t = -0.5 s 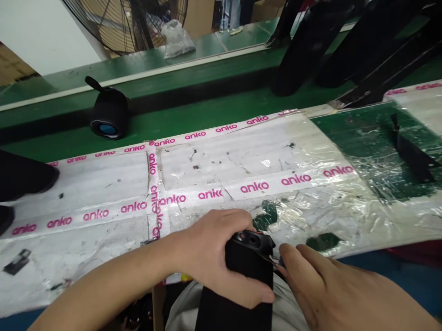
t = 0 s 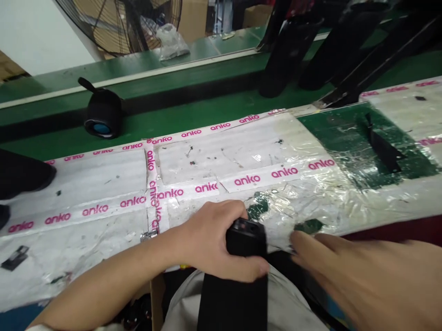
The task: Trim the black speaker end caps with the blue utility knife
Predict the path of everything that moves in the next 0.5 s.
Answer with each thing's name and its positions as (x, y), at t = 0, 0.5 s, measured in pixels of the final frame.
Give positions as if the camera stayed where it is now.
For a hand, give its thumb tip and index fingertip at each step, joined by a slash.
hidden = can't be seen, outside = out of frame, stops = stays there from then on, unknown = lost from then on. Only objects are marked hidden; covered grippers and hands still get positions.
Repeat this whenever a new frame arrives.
black fabric-covered speaker: (236, 280) (234, 264)
left hand: (264, 267)/(233, 228) (243, 265)/(246, 213)

